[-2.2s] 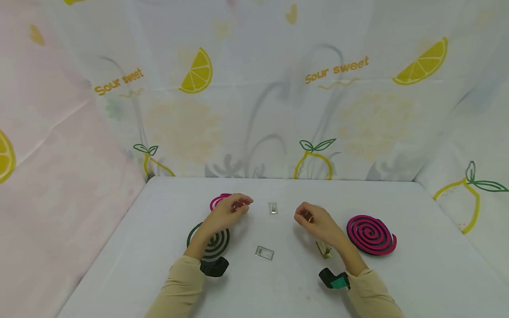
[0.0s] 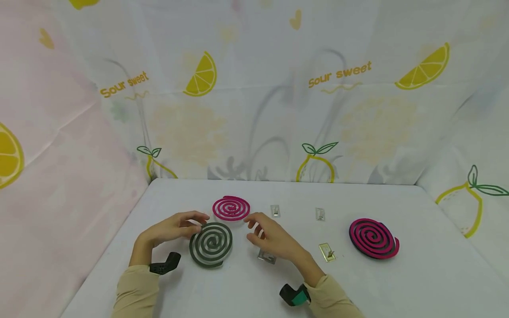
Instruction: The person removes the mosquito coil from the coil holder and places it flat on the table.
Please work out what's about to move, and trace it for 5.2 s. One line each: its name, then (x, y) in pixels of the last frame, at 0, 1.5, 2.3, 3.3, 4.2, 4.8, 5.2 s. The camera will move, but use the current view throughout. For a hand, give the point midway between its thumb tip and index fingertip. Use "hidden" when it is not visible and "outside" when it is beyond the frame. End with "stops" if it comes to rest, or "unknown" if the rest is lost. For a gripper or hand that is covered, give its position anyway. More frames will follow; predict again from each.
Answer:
green mosquito coil: (211, 244) (211, 243) (211, 241) (217, 238) (231, 233) (241, 229) (245, 227)
left hand: (199, 225) (198, 229) (198, 227) (202, 225) (216, 221) (224, 219) (227, 218)
right hand: (241, 230) (224, 240) (222, 237) (229, 231) (242, 224) (250, 221) (253, 219)

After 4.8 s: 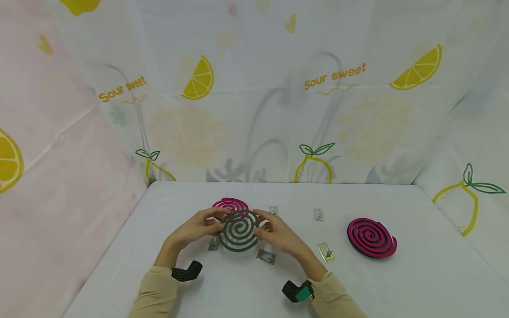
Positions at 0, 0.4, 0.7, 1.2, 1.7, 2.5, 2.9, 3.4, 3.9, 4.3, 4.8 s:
green mosquito coil: (239, 231) (243, 229) (247, 228) (253, 228) (262, 226) (281, 225) (290, 224) (305, 223) (327, 224) (341, 225) (354, 229)
left hand: (222, 221) (226, 219) (229, 219) (234, 219) (243, 218) (262, 218) (271, 218) (285, 217) (307, 219) (320, 223) (331, 228)
right hand: (248, 222) (252, 220) (256, 220) (261, 220) (270, 218) (290, 217) (299, 216) (314, 214) (336, 213) (349, 214) (360, 217)

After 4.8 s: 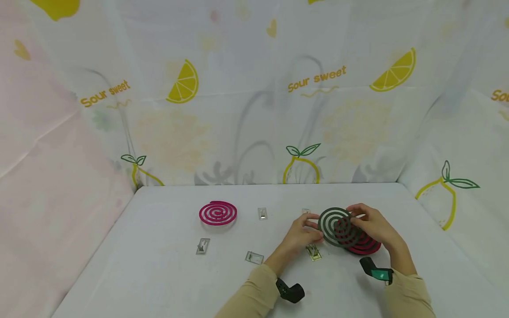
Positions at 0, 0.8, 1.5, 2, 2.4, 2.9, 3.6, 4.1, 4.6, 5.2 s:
green mosquito coil: (340, 227) (354, 232) stops
left hand: (318, 227) (330, 231) (334, 234) (335, 234) (332, 232) (316, 221) (286, 204) (266, 201) (254, 199) (236, 195)
right hand: (345, 215) (358, 219) (360, 221) (360, 221) (357, 217) (349, 209) (323, 209) (305, 213) (292, 215) (274, 215)

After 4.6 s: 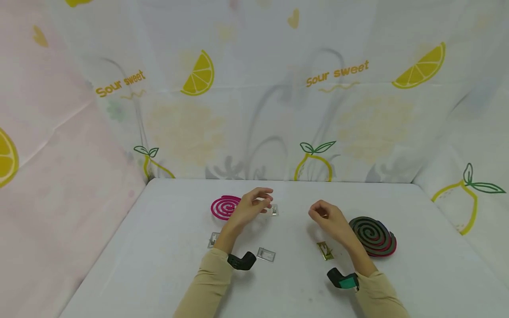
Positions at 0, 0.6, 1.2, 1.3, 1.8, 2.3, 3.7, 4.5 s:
left hand: (267, 196) (249, 191) (219, 187) (213, 187) (204, 194) (209, 201) stops
right hand: (305, 214) (287, 213) (268, 213) (266, 213) (252, 209) (246, 209) (241, 208) (242, 206)

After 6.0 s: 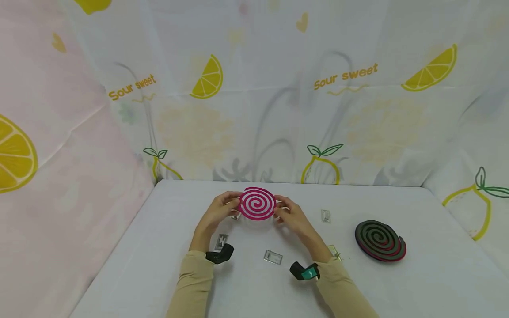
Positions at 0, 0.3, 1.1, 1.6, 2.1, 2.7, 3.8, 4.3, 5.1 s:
pink mosquito coil: (257, 203) (260, 203) (272, 204) (275, 204) (280, 205) (288, 207) (305, 211) (322, 215) (350, 221)
left hand: (236, 198) (241, 199) (251, 200) (255, 198) (259, 199) (267, 202) (284, 208) (299, 212) (327, 219)
right hand: (269, 204) (273, 204) (283, 204) (287, 203) (292, 203) (299, 204) (317, 207) (334, 208) (361, 213)

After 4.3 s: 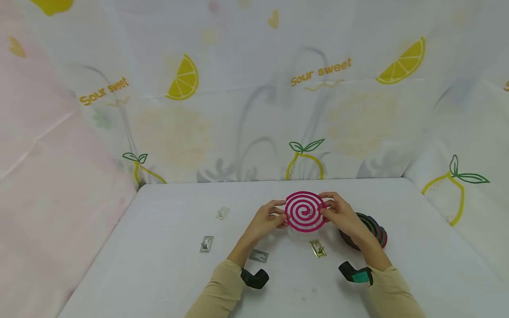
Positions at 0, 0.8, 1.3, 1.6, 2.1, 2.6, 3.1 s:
pink mosquito coil: (305, 211) (332, 216) (347, 221) (353, 222) (359, 225) stops
left hand: (282, 210) (310, 215) (324, 218) (330, 219) (336, 222) stops
right hand: (316, 203) (343, 207) (356, 211) (362, 212) (369, 216) (372, 218) (372, 220)

